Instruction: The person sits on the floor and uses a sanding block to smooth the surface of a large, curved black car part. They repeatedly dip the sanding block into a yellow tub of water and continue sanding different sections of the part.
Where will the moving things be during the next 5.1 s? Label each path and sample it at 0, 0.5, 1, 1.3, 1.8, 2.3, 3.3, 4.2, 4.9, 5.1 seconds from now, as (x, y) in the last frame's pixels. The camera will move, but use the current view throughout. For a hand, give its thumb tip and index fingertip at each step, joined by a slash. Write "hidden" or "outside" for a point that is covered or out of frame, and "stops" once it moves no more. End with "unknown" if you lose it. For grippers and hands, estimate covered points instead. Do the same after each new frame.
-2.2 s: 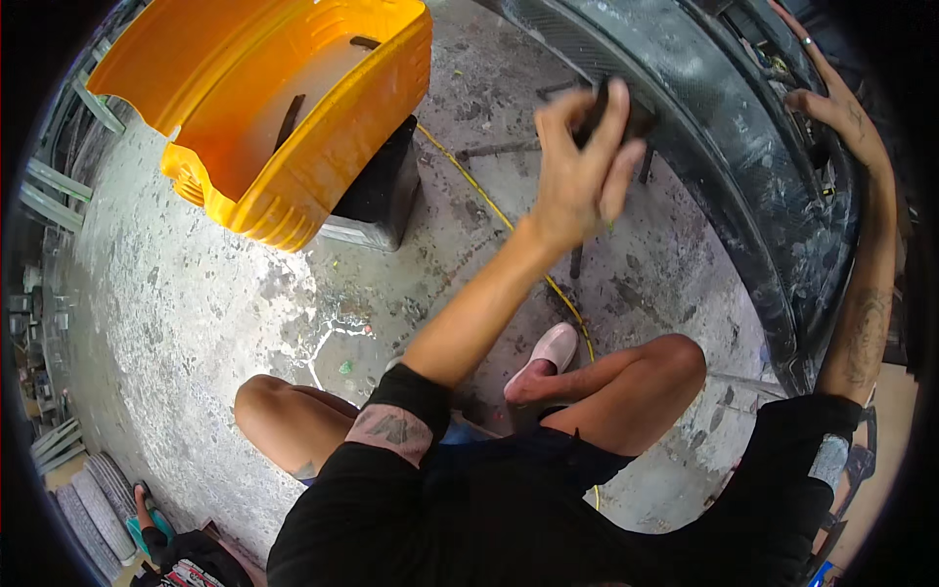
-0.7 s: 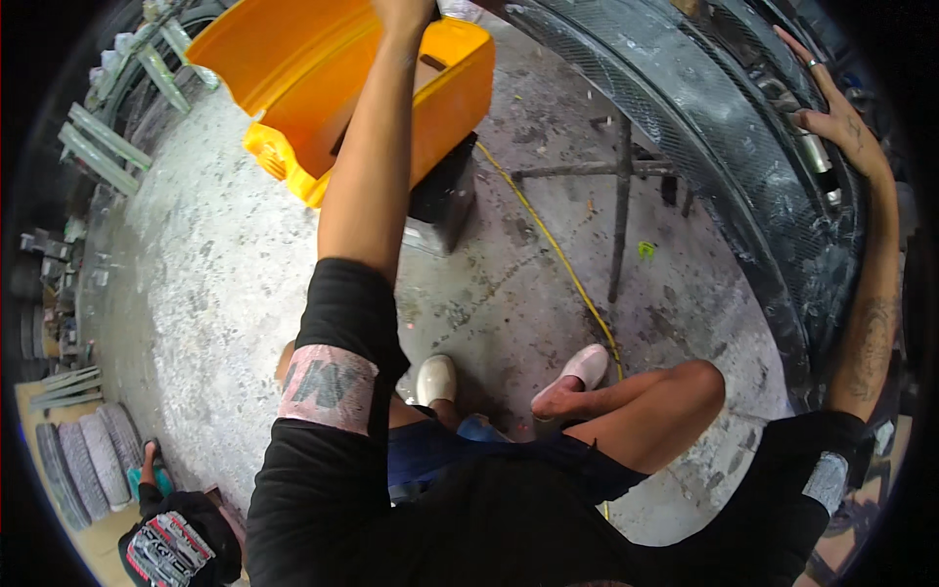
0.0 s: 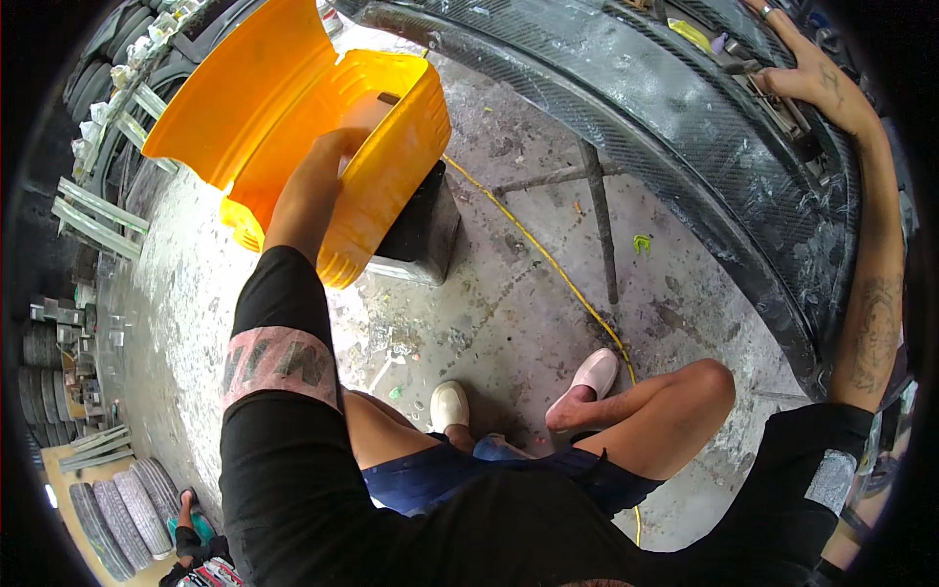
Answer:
brown wooden sanding block: hidden (323, 88) (456, 271) (464, 264) (476, 263) (499, 304) (470, 361) (478, 372) (467, 352) (481, 353)
black sandpaper sheet: hidden hidden (467, 275) (473, 268) (485, 268) (499, 291) (502, 347) (490, 351) (498, 364) (497, 375)
left hand: (361, 136)/(361, 127) (358, 93)/(342, 57) (425, 266)/(438, 255) (431, 257)/(444, 246) (443, 254)/(456, 243) (493, 278)/(496, 271) (480, 353)/(470, 312) (464, 341)/(471, 313) (457, 340)/(451, 307) (493, 361)/(484, 315)
right hand: (757, 73)/outside (738, 54)/outside (604, 251)/(601, 188) (474, 346)/(492, 326) (541, 273)/(524, 275) (512, 302)/(524, 295) (527, 337)/(527, 317) (512, 342)/(514, 333) (522, 357)/(520, 335) (520, 355)/(519, 335)

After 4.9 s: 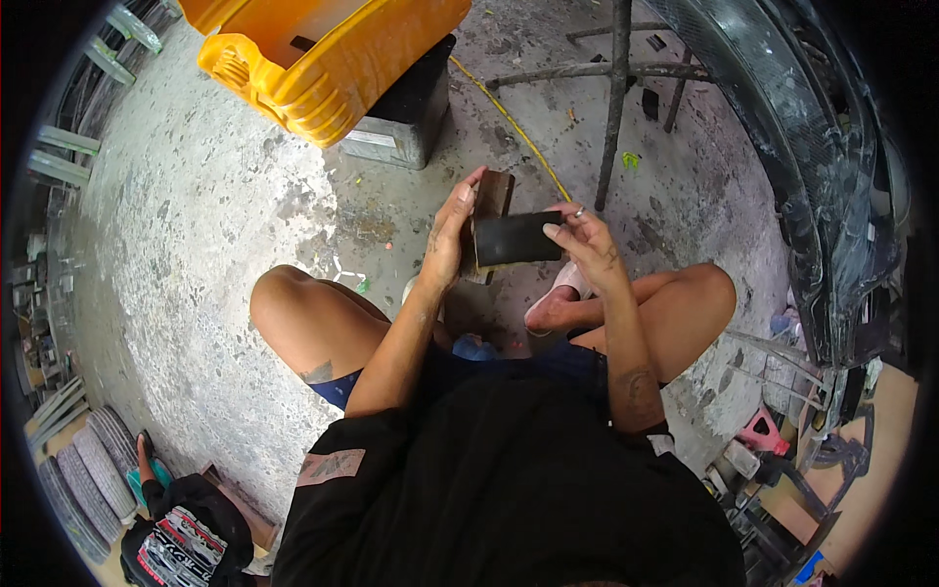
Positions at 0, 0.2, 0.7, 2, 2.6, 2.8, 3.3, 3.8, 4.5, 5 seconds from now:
brown wooden sanding block: (489, 217) (505, 220) (507, 230) (490, 229) (481, 220) (471, 211) (522, 234) (509, 233) (503, 238) (508, 245)
black sandpaper sheet: (518, 238) (518, 248) (518, 244) (547, 235) (548, 241) (564, 249) (562, 233) (532, 240) (522, 232) (521, 235)
left hand: (483, 199)/(474, 168) (520, 228)/(512, 181) (515, 220)/(511, 182) (479, 195)/(494, 179) (469, 192)/(480, 184) (459, 193)/(433, 167) (517, 251)/(517, 209) (517, 218)/(508, 188) (511, 209)/(516, 188) (513, 215)/(515, 193)
right hand: (547, 232)/(544, 211) (544, 230)/(544, 211) (543, 220)/(545, 192) (578, 212)/(570, 197) (572, 220)/(564, 201) (573, 230)/(570, 205) (582, 216)/(576, 204) (554, 214)/(544, 197) (547, 208)/(535, 187) (542, 212)/(533, 194)

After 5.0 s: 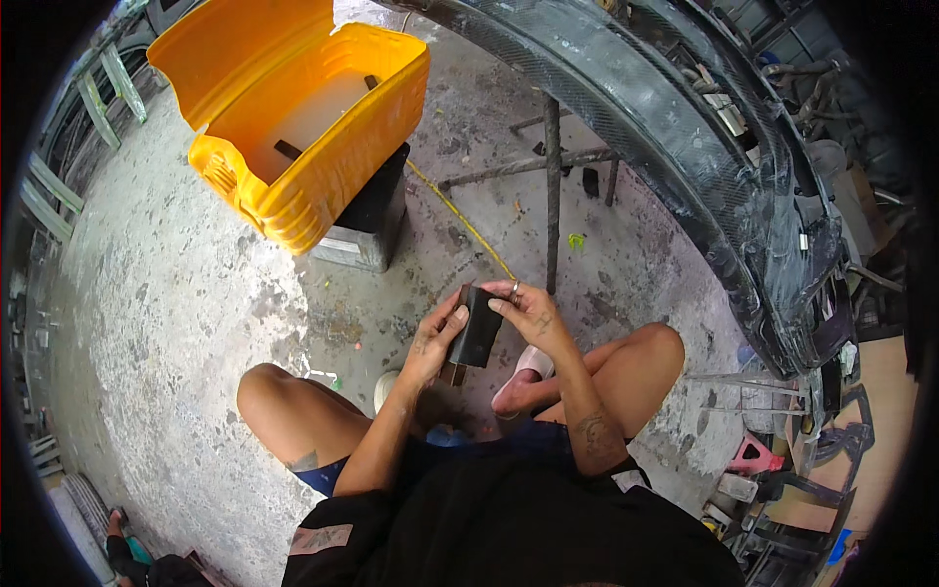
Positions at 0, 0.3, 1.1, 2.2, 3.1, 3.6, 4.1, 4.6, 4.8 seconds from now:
brown wooden sanding block: (465, 338) (459, 330) (447, 320) (469, 307) (465, 318) stops
black sandpaper sheet: (475, 327) (463, 318) (449, 305) (473, 302) (469, 312) stops
small white soap piece: (803, 241) (803, 241) (803, 241) (707, 167) (721, 159) (728, 156) (708, 197) (718, 204) (719, 200)
left hand: (466, 310)/(467, 290) (461, 308)/(456, 287) (456, 316)/(441, 278) (475, 316)/(468, 276) (475, 327)/(470, 287) (469, 317)/(458, 275) stops
right hand: (492, 304)/(483, 289) (493, 293)/(495, 281) (458, 299)/(458, 294) (708, 179)/(712, 161) (512, 52)/(515, 50) (726, 171)/(727, 152) (700, 190)/(706, 177) (720, 213)/(725, 201) (739, 140)/(746, 121)

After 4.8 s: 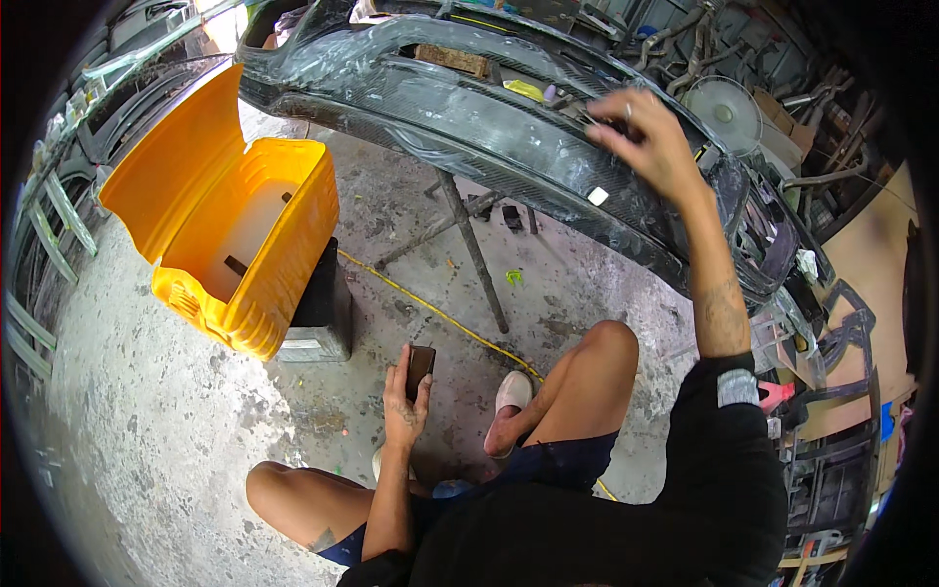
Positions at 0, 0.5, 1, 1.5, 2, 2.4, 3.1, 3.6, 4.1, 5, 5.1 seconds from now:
brown wooden sanding block: (420, 374) (349, 311) hidden hidden hidden (406, 202) (375, 131) (441, 177) (354, 134) (421, 162) (393, 140)
black sandpaper sheet: (421, 370) (351, 304) hidden hidden hidden (406, 198) (373, 126) (440, 170) (352, 128) (421, 154) (393, 133)
left hand: (427, 380)/(408, 346) (361, 317)/(328, 279) (249, 205)/(250, 200) (264, 201)/(261, 193) (385, 330)/(387, 311) (422, 204)/(377, 178) (393, 138)/(347, 113) (454, 180)/(426, 154) (366, 137)/(329, 112) (439, 168)/(398, 139) (410, 149)/(374, 119)
right hand: (596, 136)/(598, 115) (559, 90)/(547, 44) (526, 86)/(521, 37) (548, 90)/(541, 40) (524, 73)/(522, 32) (523, 69)/(509, 38) (540, 67)/(522, 38) (541, 73)/(527, 36) (536, 64)/(521, 36) (544, 74)/(527, 39) (542, 68)/(525, 34)

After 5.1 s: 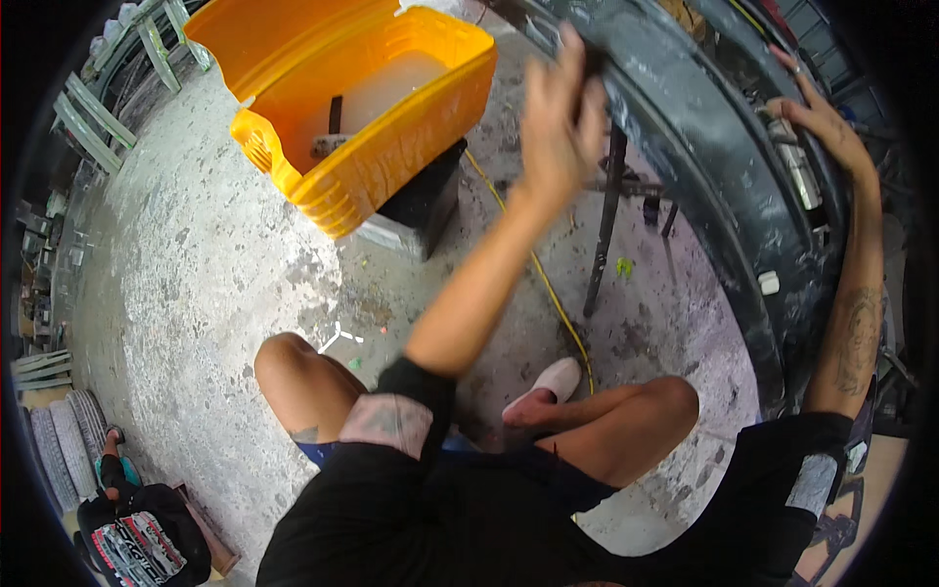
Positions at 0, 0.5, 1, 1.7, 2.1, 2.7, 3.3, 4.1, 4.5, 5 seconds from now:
brown wooden sanding block: (585, 73) (532, 29) (631, 163) (651, 152) (637, 126) (637, 161) (584, 111) (630, 174) (616, 136) (615, 142)
black sandpaper sheet: (588, 66) (532, 28) (635, 152) (657, 145) (643, 118) (642, 153) (585, 104) (634, 163) (621, 126) (619, 131)
left hand: (600, 95)/(572, 37) (571, 35)/outside (626, 153)/(613, 90) (640, 147)/(635, 82) (620, 134)/(608, 71) (631, 147)/(616, 95) (609, 115)/(571, 60) (628, 164)/(603, 112) (627, 161)/(605, 104) (621, 151)/(591, 95)

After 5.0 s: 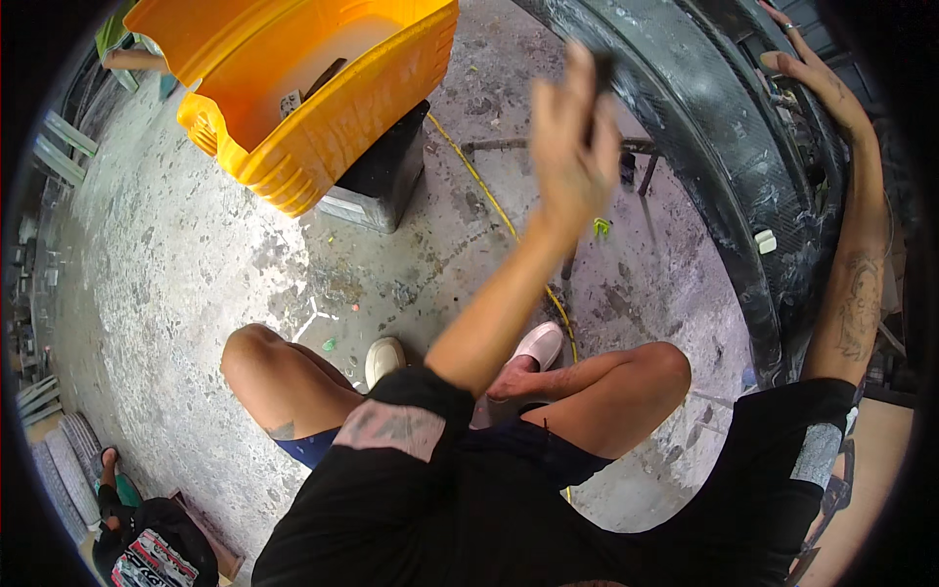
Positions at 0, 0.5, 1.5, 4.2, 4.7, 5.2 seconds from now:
brown wooden sanding block: (596, 88) (598, 40) outside (602, 58) (616, 42) (621, 66)
black sandpaper sheet: (600, 76) (603, 30) outside (605, 50) (622, 35) (625, 56)
left hand: (603, 99)/(567, 36) (609, 72)/(596, 15) outside (604, 78)/(584, 13) (621, 80)/(609, 10) (610, 67)/outside

